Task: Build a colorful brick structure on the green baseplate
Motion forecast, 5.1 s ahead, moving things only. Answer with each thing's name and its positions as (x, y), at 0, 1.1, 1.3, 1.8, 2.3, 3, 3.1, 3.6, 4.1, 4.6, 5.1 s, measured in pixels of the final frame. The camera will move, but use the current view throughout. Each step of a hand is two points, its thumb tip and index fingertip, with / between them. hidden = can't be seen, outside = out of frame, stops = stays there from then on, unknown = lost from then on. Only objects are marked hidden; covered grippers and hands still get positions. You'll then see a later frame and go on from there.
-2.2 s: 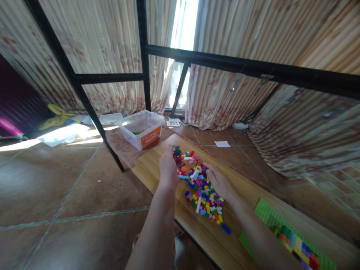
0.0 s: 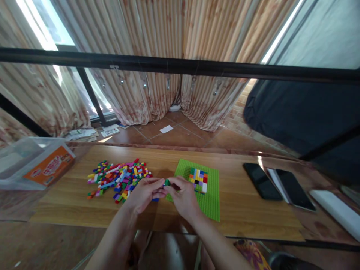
dark green brick: (167, 182) (168, 181) (152, 203) (179, 187) (217, 176) (209, 177) (209, 177) (202, 178) stops
green baseplate with brick structure: (196, 187) (196, 187) (196, 187) (196, 187) (196, 187) (198, 188) (198, 189) (193, 191) stops
left hand: (168, 182)/(167, 185) (161, 170)/(162, 179) (154, 171)/(155, 177) (155, 176)/(157, 178) (158, 176)/(157, 179) (194, 178)/(193, 173) (194, 179)/(192, 172) (188, 184)/(184, 174) (183, 178)/(184, 176) stops
right hand: (167, 187)/(164, 189) (165, 185)/(163, 178) (152, 205)/(147, 196) (179, 195)/(175, 180) (214, 180)/(212, 172) (212, 180)/(206, 172) (212, 181)/(206, 171) (205, 183)/(197, 176) (205, 184)/(198, 176) (207, 183)/(202, 176) (204, 184)/(199, 177)

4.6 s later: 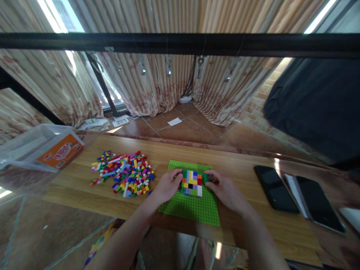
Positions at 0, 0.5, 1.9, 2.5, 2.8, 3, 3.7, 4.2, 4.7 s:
left hand: (181, 175)/(184, 172) (181, 176)/(185, 172) (180, 185)/(185, 170) (180, 195)/(185, 160) (181, 195)/(185, 160) (181, 194)/(186, 161) (186, 200)/(187, 164) (181, 195)/(186, 164) (178, 194)/(184, 163)
right hand: (208, 183)/(203, 175) (205, 183)/(200, 175) (205, 182)/(200, 172) (205, 183)/(200, 173) (205, 183)/(200, 173) (205, 182)/(200, 173) (205, 183)/(201, 173) (203, 182)/(200, 175) (200, 183)/(195, 175)

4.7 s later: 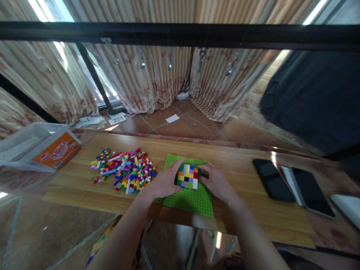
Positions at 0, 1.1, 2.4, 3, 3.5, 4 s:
dark green brick: (200, 173) (208, 169) (204, 170) (160, 179) (152, 180) (152, 182)
left hand: (180, 188)/(185, 159) (171, 183)/(181, 158) (176, 173)/(179, 157) (146, 157)/(149, 151) (105, 168)/(111, 163) (113, 163)/(116, 161)
right hand: (201, 177)/(196, 170) (208, 174)/(206, 168) (203, 173)/(201, 166) (160, 183)/(159, 174) (153, 184)/(151, 177) (153, 179)/(154, 173)

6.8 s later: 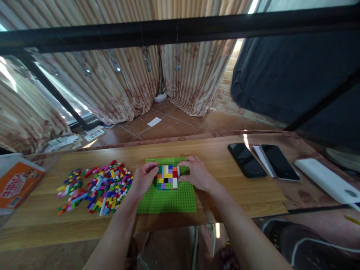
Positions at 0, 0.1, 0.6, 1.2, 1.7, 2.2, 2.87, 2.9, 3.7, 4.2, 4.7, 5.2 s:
small yellow brick: hidden hidden hidden hidden hidden hidden hidden hidden hidden hidden (103, 207) (107, 196)
left hand: (159, 168)/(159, 165) (159, 168)/(159, 165) (159, 169)/(160, 166) (158, 169)/(161, 168) (157, 170)/(161, 169) (141, 167)/(145, 164) (76, 198)/(83, 190) (75, 198)/(82, 190) (93, 217)/(96, 211) (102, 218)/(107, 202) (102, 215)/(105, 203) (106, 205)/(106, 195)
right hand: (179, 179)/(178, 167) (179, 179)/(177, 168) (177, 182)/(177, 169) (177, 184)/(176, 169) (179, 173)/(177, 171) (185, 159)/(184, 158) (171, 161)/(175, 160) (171, 161)/(175, 160) (167, 163)/(170, 162) (168, 163)/(170, 161) (170, 159)/(170, 159) (177, 160)/(176, 160)

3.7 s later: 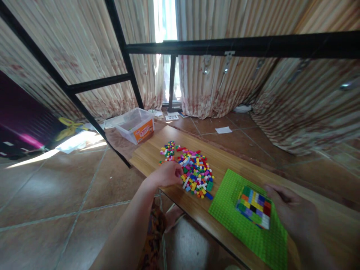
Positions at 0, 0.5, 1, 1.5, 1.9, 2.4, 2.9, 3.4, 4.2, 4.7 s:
blue brick: (209, 197) (209, 197) (209, 197) (209, 197) (209, 197) (208, 193) (293, 219) (267, 217) stops
small yellow brick: hidden hidden (187, 179) (197, 175) (194, 174) (194, 175) (197, 177) (250, 200) stops
left hand: (181, 182)/(183, 179) (184, 187)/(190, 178) (186, 185)/(188, 177) (195, 182)/(195, 173) (193, 180)/(195, 172) (191, 181)/(196, 175) (195, 183)/(199, 173) (249, 203)/(250, 196) (250, 206)/(250, 199) (252, 207)/(249, 198)
right hand: (267, 188)/(266, 188) (267, 189)/(265, 187) (277, 188)/(269, 186) (292, 196)/(283, 194) (225, 201)/(219, 198) (210, 195)/(203, 193) (291, 218)/(287, 215) (267, 215)/(263, 214) (265, 215)/(271, 214) (272, 214)/(267, 216)

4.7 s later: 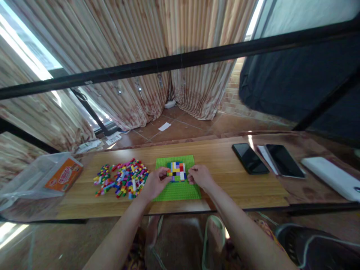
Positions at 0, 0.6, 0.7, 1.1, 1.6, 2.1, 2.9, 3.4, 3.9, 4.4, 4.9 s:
left hand: (172, 178)/(171, 173) (173, 179)/(171, 173) (173, 179)/(171, 174) (173, 179)/(171, 174) (173, 179)/(171, 173) (173, 179)/(171, 172) (146, 171)/(148, 166) (118, 170)/(120, 165) (118, 168)/(121, 166) (122, 167)/(125, 166) (126, 166)/(128, 165)
right hand: (189, 172)/(187, 175) (187, 175)/(184, 175) (187, 175)/(184, 176) (187, 172)/(186, 176) (188, 173)/(186, 176) (188, 166)/(186, 166) (191, 156)/(190, 155) (143, 192)/(141, 190) (132, 188)/(134, 184) (135, 182)/(135, 181) (137, 176)/(134, 173)

